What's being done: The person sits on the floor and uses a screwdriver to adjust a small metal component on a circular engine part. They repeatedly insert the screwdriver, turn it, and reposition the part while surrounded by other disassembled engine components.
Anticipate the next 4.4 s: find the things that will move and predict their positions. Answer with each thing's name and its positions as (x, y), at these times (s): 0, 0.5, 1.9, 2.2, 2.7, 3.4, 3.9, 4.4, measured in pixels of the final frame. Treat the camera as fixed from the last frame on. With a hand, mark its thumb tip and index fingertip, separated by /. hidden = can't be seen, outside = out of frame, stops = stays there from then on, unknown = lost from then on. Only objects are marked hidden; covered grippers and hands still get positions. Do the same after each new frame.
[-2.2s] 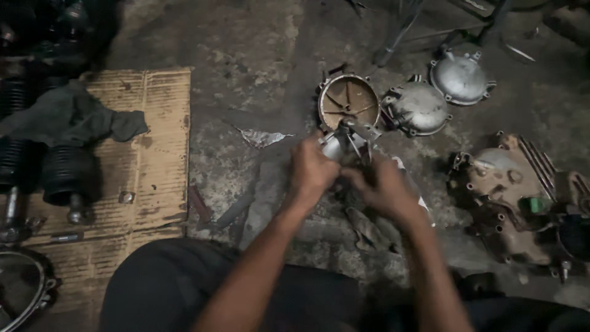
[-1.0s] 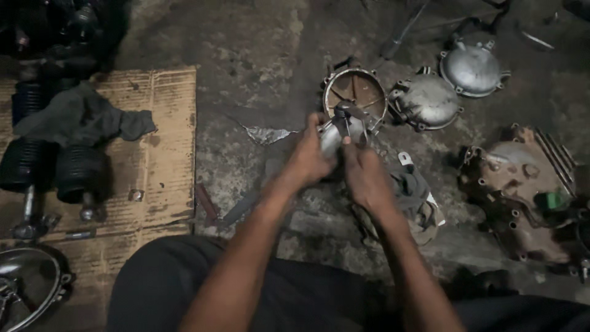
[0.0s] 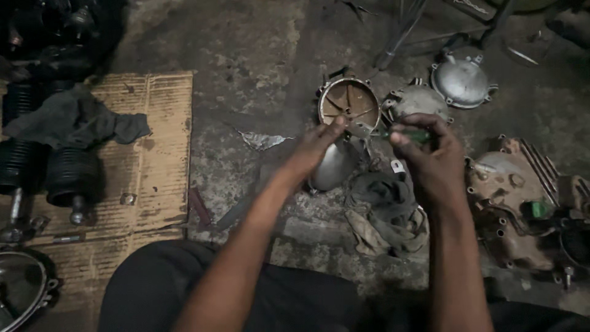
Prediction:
silver engine cover with spring lever: (334, 160) (352, 150) (350, 156) (347, 154) (350, 161) (347, 158) (349, 157) (344, 153)
green-handled screwdriver: (398, 135) (393, 135) (393, 118) (392, 122) (406, 128) (396, 126) (397, 135) (388, 149)
left hand: (339, 123)/(342, 129) (365, 154)/(352, 124) (358, 164)/(342, 143) (357, 160)/(334, 134) (360, 167)/(333, 148) (358, 166)/(332, 152) (357, 167)/(338, 155) (352, 158)/(336, 152)
right hand: (392, 135)/(399, 122) (404, 122)/(394, 125) (397, 105)/(400, 89) (396, 111)/(397, 100) (423, 108)/(422, 99) (405, 109)/(402, 100) (399, 121)/(399, 117) (398, 140)/(394, 137)

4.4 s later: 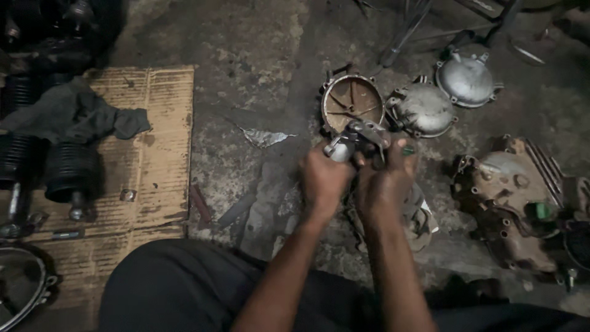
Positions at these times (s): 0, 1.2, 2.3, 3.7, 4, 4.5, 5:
silver engine cover with spring lever: (347, 151) (350, 152) (346, 149) (336, 140) (343, 139) (346, 141) (344, 150)
green-handled screwdriver: (392, 148) (376, 157) (366, 157) (350, 142) (354, 145) (358, 145) (359, 145)
left hand: (355, 156)/(338, 150) (351, 155)/(336, 142) (342, 152)/(339, 140) (336, 145)/(326, 145) (339, 149)/(329, 148) (346, 148)/(330, 128) (345, 112)/(339, 133)
right hand: (403, 139)/(399, 135) (396, 166)/(389, 178) (390, 168)/(372, 188) (358, 147)/(363, 160) (363, 153)/(363, 170) (363, 159)/(362, 166) (365, 159)/(366, 168)

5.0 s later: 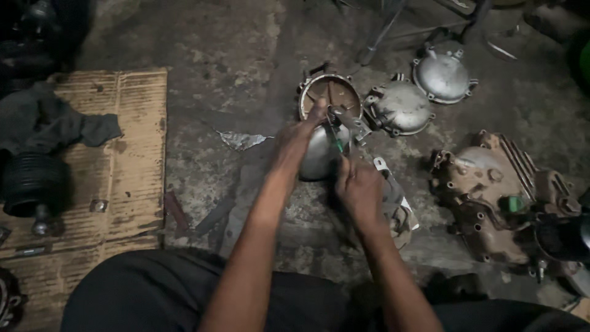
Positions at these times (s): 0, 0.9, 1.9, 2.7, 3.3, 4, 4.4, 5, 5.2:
silver engine cover with spring lever: (323, 150) (324, 147) (337, 154) (329, 153) (325, 161) (331, 156) (330, 154) (337, 155) (338, 154)
green-handled screwdriver: (338, 145) (326, 146) (347, 151) (337, 152) (337, 161) (333, 195) (386, 157) (419, 141) (419, 140)
left hand: (321, 112)/(318, 133) (309, 114)/(309, 138) (326, 157)/(323, 130) (319, 152)/(314, 131) (327, 134)/(328, 136) (315, 135)/(318, 132) (315, 121)/(320, 131) (334, 128)/(328, 139) (337, 126)/(331, 141)
right hand: (344, 159)/(346, 167) (323, 151)/(340, 140) (347, 155)/(354, 159) (336, 153)/(340, 156) (331, 170)/(340, 185) (326, 194)/(330, 207) (384, 165)/(385, 150) (420, 135)/(418, 134) (423, 134)/(417, 129)

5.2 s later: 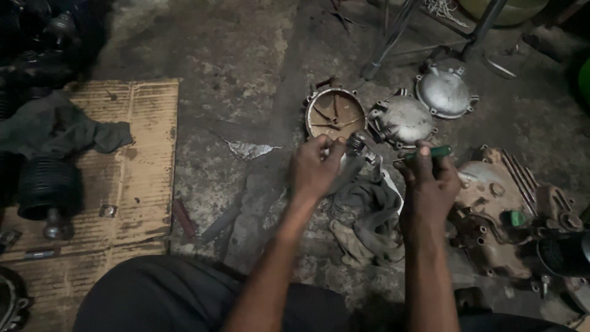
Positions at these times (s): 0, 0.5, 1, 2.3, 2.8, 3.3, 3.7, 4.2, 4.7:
silver engine cover with spring lever: (343, 166) (348, 165) (339, 159) (322, 167) (317, 171) (315, 172) (316, 169) (318, 171) (323, 171)
green-handled screwdriver: (421, 154) (421, 154) (443, 155) (434, 149) (412, 150) (401, 147) (392, 145) stops
left hand: (342, 139)/(336, 153) (349, 139)/(342, 153) (343, 133)/(335, 148) (351, 136)/(337, 144) (355, 144)/(358, 132) (345, 140)/(345, 143) (360, 141)/(361, 126) (348, 163)/(361, 155) (371, 164)/(375, 152)
right hand: (426, 149)/(419, 143) (425, 147)/(428, 143) (462, 151)/(469, 145) (432, 140)/(443, 127) (408, 142)/(419, 134) (400, 138)/(413, 134) (395, 135)/(411, 135) (395, 132)/(411, 132) (388, 129)/(408, 129)

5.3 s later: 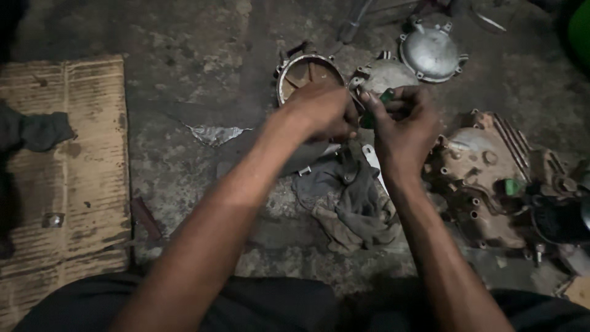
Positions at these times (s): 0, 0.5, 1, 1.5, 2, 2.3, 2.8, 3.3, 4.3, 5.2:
green-handled screwdriver: (371, 113) (376, 113) (371, 114) (371, 113) (370, 112) (369, 112) (368, 114) (371, 114) (392, 119) (359, 200)
left hand: (348, 135)/(353, 122) (351, 135)/(356, 122) (350, 136)/(353, 124) (349, 136)/(352, 122) (349, 134)/(349, 119) (347, 134)/(353, 118) (344, 129)/(353, 119) (343, 132)/(353, 124) (335, 103)/(332, 100) (331, 100)/(315, 116)
right hand: (368, 97)/(392, 99) (373, 92)/(399, 96) (369, 94)/(393, 98) (367, 95)/(391, 99) (370, 94)/(393, 99) (369, 92)/(392, 96) (418, 70)/(400, 54) outside (383, 135)/(379, 134) (390, 181)/(400, 183)

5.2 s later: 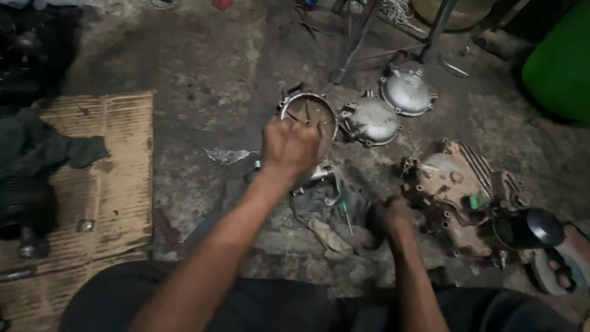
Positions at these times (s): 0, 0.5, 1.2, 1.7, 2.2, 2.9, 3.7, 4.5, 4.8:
flat steel bar: (371, 192) (356, 155) (356, 146) (417, 138) (434, 135) (460, 131) (351, 198) stops
left hand: (322, 128)/(309, 141) (325, 121)/(323, 120) (305, 138)/(293, 151) (304, 128)/(295, 147) (302, 132)/(295, 144) (302, 132)/(293, 143) (291, 127)/(280, 142) (300, 129)/(291, 138) (302, 129)/(293, 138)
right hand: (377, 201)/(386, 202) (355, 172)/(352, 176) (362, 169)/(369, 169) (404, 189)/(393, 190) (387, 187)/(381, 191) (401, 183)/(389, 195) (357, 182)/(362, 174) (332, 171)/(327, 159) (336, 174)/(330, 159)

